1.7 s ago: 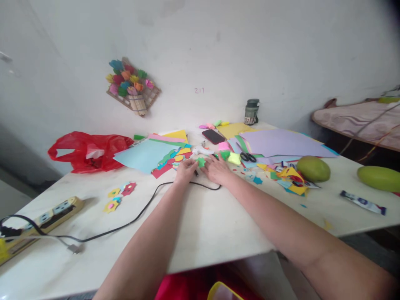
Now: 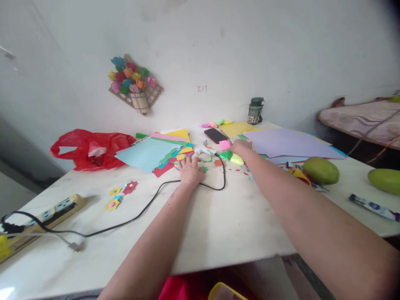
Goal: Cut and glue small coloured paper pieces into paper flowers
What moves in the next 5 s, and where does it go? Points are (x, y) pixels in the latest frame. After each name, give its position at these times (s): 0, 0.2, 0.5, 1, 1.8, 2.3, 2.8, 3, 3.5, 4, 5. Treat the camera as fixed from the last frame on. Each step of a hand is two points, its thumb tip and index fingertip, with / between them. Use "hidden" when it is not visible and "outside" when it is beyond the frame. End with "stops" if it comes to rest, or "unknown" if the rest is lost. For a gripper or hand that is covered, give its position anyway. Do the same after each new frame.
pink clay packet: (225, 144) (225, 144) (225, 144) (217, 147) (196, 155) (202, 160) (201, 164) stops
left hand: (202, 169)/(201, 162) (202, 169)/(203, 167) (202, 169)/(203, 167) (199, 163)/(200, 162) (197, 156)/(196, 156) (203, 162)/(202, 158) (201, 160)/(202, 162) (201, 159)/(202, 160) (199, 157)/(202, 160) (198, 156)/(200, 161) (197, 153)/(197, 160)

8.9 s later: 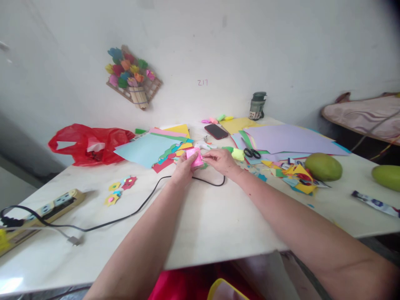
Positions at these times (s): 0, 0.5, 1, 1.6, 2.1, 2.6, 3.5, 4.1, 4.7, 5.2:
left hand: (201, 152)/(199, 151) (202, 154)/(198, 152) (204, 158)/(201, 155) (205, 158)/(201, 153) (203, 163)/(197, 155) (199, 158)/(190, 153) (196, 154)/(192, 152) (194, 147)/(198, 152) (191, 145)/(192, 148) (191, 146)/(196, 150)
right hand: (203, 159)/(200, 158) (203, 160)/(201, 157) (206, 160)/(203, 160) (206, 160)/(204, 159) (206, 163)/(205, 164) (204, 159)/(206, 159) (205, 155)/(207, 157) (197, 151)/(203, 161) (195, 158)/(201, 164) (202, 153)/(208, 160)

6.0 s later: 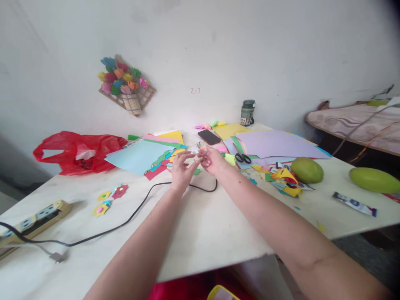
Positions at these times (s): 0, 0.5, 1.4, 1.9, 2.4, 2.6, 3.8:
left hand: (200, 160)/(196, 157) (210, 168)/(210, 168) (189, 154)/(191, 156) (190, 156)/(192, 163) unknown
right hand: (206, 145)/(201, 149) (206, 147)/(198, 153) (191, 156)/(187, 163) (195, 161)/(187, 160) (199, 154)/(192, 153) (202, 152)/(195, 150) (202, 153)/(197, 153)

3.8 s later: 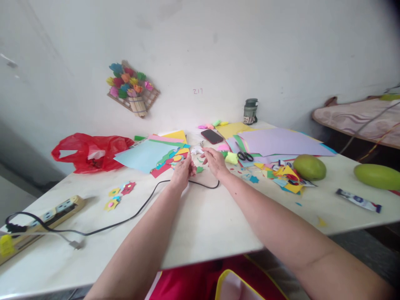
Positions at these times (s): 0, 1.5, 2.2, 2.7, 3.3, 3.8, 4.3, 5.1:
left hand: (192, 152)/(193, 165) (196, 155)/(192, 167) (198, 159)/(196, 158) (192, 153)/(194, 165) (192, 153)/(197, 166) (191, 155)/(193, 164) (193, 164)/(192, 165) (199, 173)/(196, 171)
right hand: (205, 152)/(200, 151) (199, 156)/(196, 155) (203, 154)/(200, 152) (198, 156)/(195, 153) (191, 158)/(193, 166) (203, 150)/(203, 153) (202, 149)/(203, 153) (205, 149)/(207, 153)

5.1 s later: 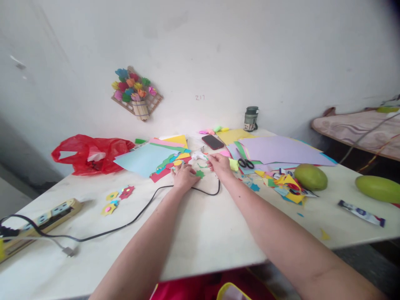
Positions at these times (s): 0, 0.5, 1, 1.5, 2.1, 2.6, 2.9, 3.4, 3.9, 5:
small green paper flower: (200, 174) (197, 162) (195, 160) (195, 162) (195, 162) (199, 164) (199, 167) stops
left hand: (199, 178)/(196, 176) (200, 167)/(192, 169) (196, 166)/(191, 168) (197, 166)/(193, 168) (198, 166)/(194, 169) (200, 168)/(195, 171) stops

